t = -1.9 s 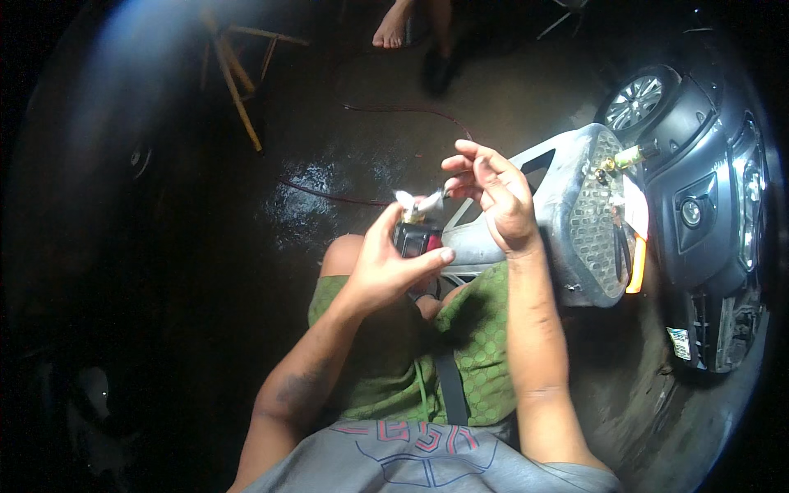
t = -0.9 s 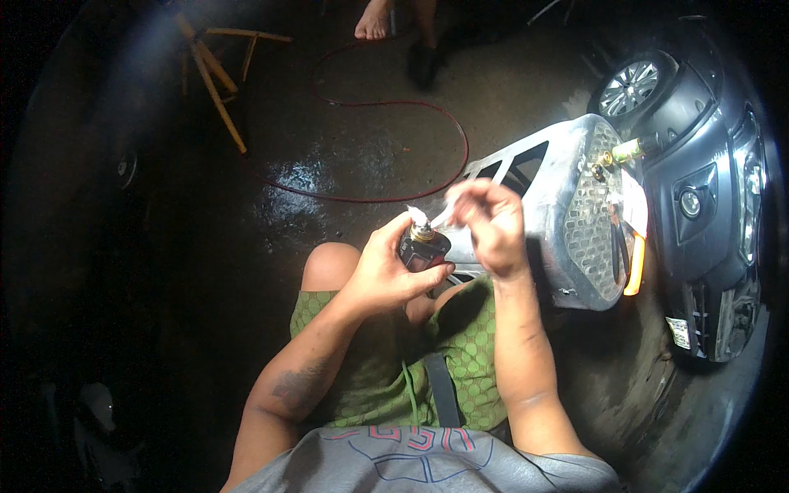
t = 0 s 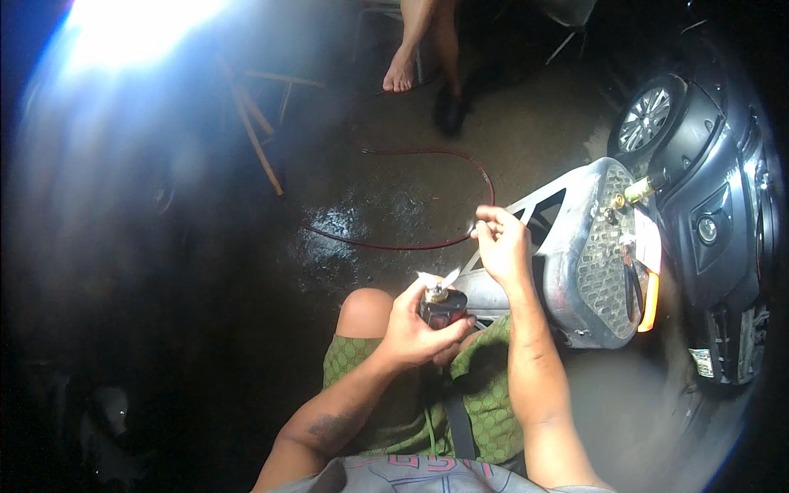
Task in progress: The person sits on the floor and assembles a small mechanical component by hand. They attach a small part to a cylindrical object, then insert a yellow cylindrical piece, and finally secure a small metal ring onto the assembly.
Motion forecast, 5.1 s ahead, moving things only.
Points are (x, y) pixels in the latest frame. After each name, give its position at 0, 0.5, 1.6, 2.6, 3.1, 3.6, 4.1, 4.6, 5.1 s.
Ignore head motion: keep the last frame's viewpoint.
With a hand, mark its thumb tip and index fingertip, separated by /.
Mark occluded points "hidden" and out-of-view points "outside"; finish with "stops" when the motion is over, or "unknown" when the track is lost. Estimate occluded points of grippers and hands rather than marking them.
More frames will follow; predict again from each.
black and red vape device with cotton wick: (443, 309) (451, 299) (439, 285) (438, 283) (440, 287) (443, 283) (428, 279) (421, 277) (409, 278)
dropper bottle of yellow liquid: (637, 191) (637, 191) (637, 191) (637, 191) (637, 191) (637, 191) (637, 191) (681, 187) (500, 281)
black bottle cap: (660, 180) (660, 180) (660, 180) (660, 180) (660, 180) (660, 180) (660, 180) (598, 205) (514, 236)
left hand: (470, 323)/(455, 295) (467, 313)/(461, 285) (466, 294)/(454, 276) (468, 293)/(454, 269) (463, 299)/(450, 269) (463, 299)/(450, 276) (453, 291)/(441, 274) (446, 278)/(433, 271) (430, 294)/(441, 262)
right hand: (471, 240)/(481, 197) (494, 213)/(473, 217) (454, 247)/(448, 229) (463, 239)/(456, 237) (483, 218)/(504, 193) (474, 224)/(498, 191) (650, 190)/(682, 186) (703, 182)/(699, 187) (494, 269)/(518, 208)

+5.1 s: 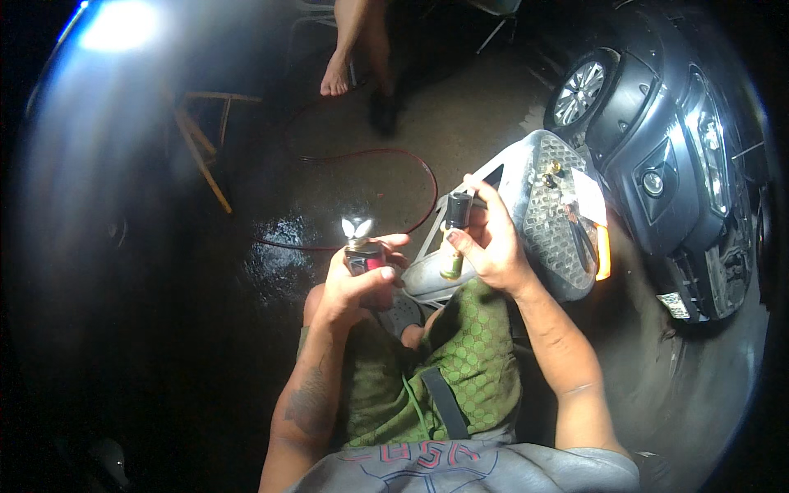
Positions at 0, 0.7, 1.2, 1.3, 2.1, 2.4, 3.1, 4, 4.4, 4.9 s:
black and red vape device with cotton wick: (367, 263) (407, 281) (408, 277) (401, 271) (372, 268) (341, 251) (549, 255) (372, 272) (392, 285) (392, 284)
dropper bottle of yellow liquid: (452, 253) (426, 256) (424, 251) (415, 243) (405, 274) (396, 252) (392, 235) (437, 234) (485, 233) (453, 243)
black bottle cap: (459, 210) (433, 229) (424, 224) (411, 214) hidden hidden hidden (549, 239) stops
left hand: (390, 273)/(394, 245) (427, 305)/(425, 280) (430, 298)/(428, 272) (426, 289)/(422, 263) (395, 296)/(393, 248) (360, 242)/(342, 223) (534, 272)/(546, 248) (393, 280)/(384, 256) (411, 291)/(407, 253) (412, 289)/(410, 251)
right hand: (445, 242)/(458, 184) (431, 216)/(427, 213) (462, 159)/(469, 125) (453, 185)/(460, 150) (404, 274)/(395, 255) (395, 253)/(407, 232) (386, 244)/(407, 222) (442, 227)/(437, 211) (506, 243)/(490, 203) (432, 283)/(456, 211)

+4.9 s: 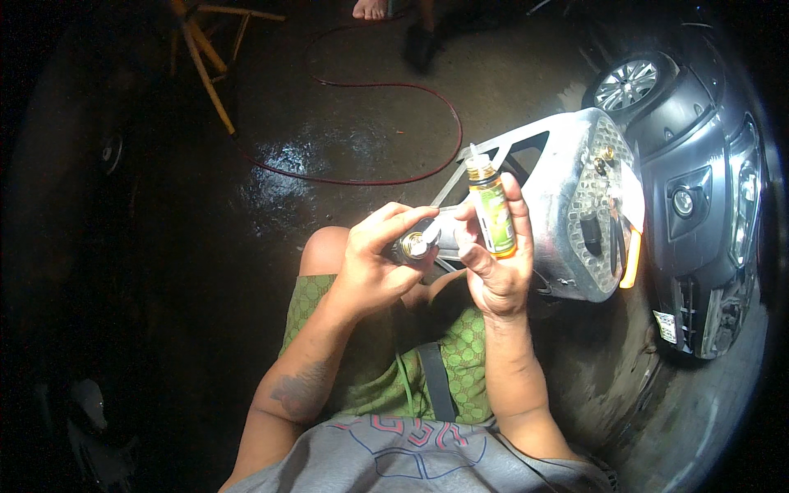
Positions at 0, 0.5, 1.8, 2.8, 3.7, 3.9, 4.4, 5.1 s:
black and red vape device with cotton wick: (408, 245) (411, 244) (413, 251) (417, 260) (412, 250) stops
dropper bottle of yellow liquid: (492, 211) (480, 211) (557, 209) (509, 263) (533, 242) (525, 242) (518, 246) (514, 244)
left hand: (430, 254)/(437, 209) (431, 252)/(436, 208) (428, 254)/(435, 214) (425, 262)/(438, 219) (433, 256)/(435, 219) (425, 246)/(427, 222) (410, 253)/(420, 222) (412, 257)/(425, 223)
right hand: (462, 257)/(505, 174) (450, 233)/(479, 177) (598, 199)/(549, 184) (506, 279)/(506, 241) (561, 260)/(521, 214) (567, 253)/(513, 215) (545, 249)/(509, 225) (532, 243)/(507, 223)

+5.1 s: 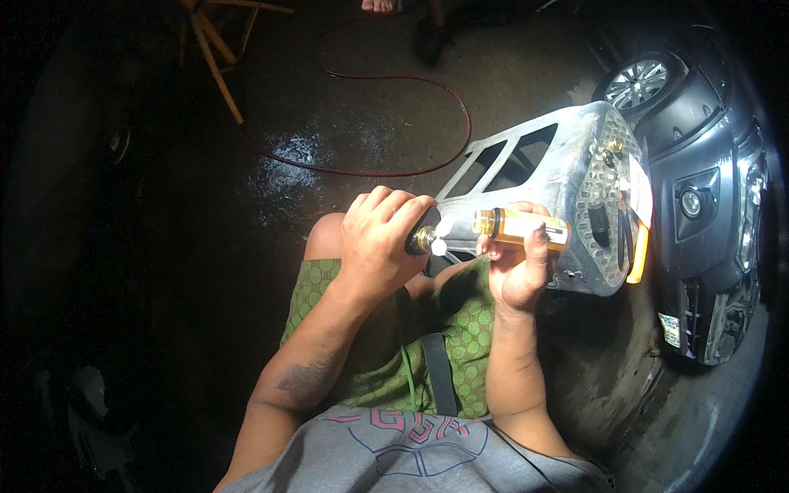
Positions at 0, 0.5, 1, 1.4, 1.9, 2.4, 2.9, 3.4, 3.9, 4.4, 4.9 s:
dropper bottle of yellow liquid: (521, 229) (506, 237) (519, 239) (508, 244) (502, 244) (497, 244) (511, 241) (498, 243) (530, 222) (517, 238) (505, 240)
left hand: (418, 242)/(432, 207) (419, 243)/(434, 206) (416, 240)/(428, 201) (418, 234)/(425, 198) (423, 231)/(427, 198) (422, 234)/(428, 200) (433, 240)/(435, 208) (435, 242)/(436, 210) (435, 234)/(435, 211) (412, 233)/(417, 189) (413, 242)/(426, 197)
right hand: (539, 228)/(514, 209) (513, 234)/(497, 212) (531, 246)/(507, 218) (507, 254)/(496, 225) (507, 249)/(495, 225) (491, 252)/(488, 229) (522, 249)/(501, 219) (493, 249)/(488, 224) (576, 223)/(521, 199) (550, 239)/(505, 219) (511, 241)/(500, 217)

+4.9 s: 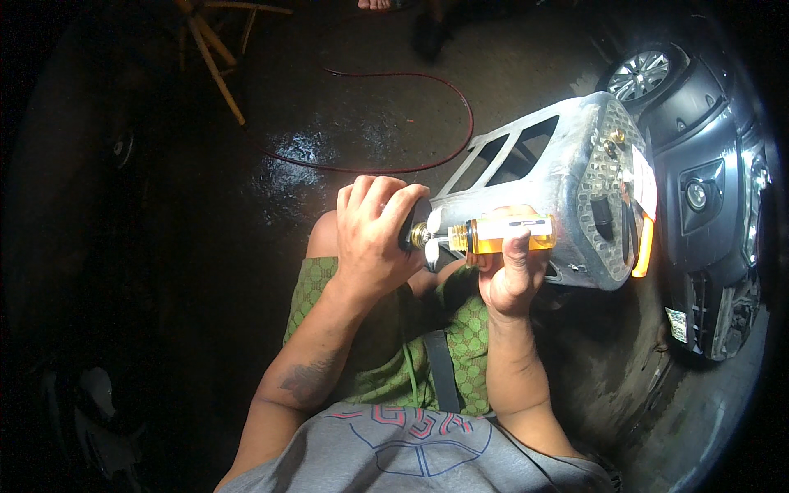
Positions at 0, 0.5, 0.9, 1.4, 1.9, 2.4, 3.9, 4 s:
black and red vape device with cotton wick: (413, 229) (416, 231) (417, 231) (418, 229) (423, 230) (424, 231) (435, 246) (435, 245)
dropper bottle of yellow liquid: (504, 234) (506, 234) (509, 234) (504, 248) (516, 240) (502, 242) (533, 229) (529, 230)
left hand: (413, 237)/(423, 192) (414, 239)/(428, 194) (415, 239)/(427, 195) (415, 240)/(426, 195) (419, 240)/(431, 197) (420, 240)/(432, 197) (454, 259)/(448, 234) (454, 260)/(446, 235)
right hand: (510, 234)/(499, 210) (514, 234)/(507, 212) (526, 234)/(511, 206) (506, 242)/(504, 222) (516, 240)/(513, 220) (494, 239)/(500, 221) (555, 234)/(523, 204) (543, 234)/(520, 206)

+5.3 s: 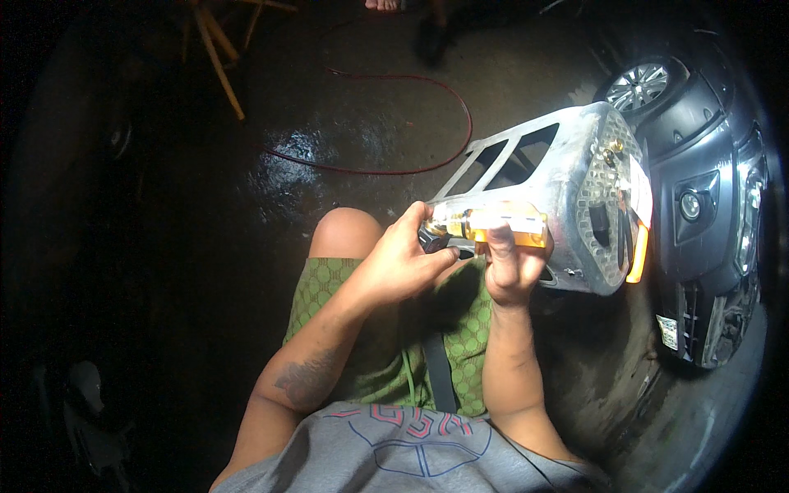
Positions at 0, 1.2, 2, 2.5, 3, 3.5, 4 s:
dropper bottle of yellow liquid: (499, 223) (507, 209) (498, 212) (505, 217) (517, 219) (522, 237) (531, 236)
right hand: (491, 222)/(494, 210) (497, 205)/(500, 197) (489, 205)/(491, 201) (495, 207)/(497, 203) (508, 210)/(504, 206) (521, 232)/(519, 214) (524, 226)/(525, 218)

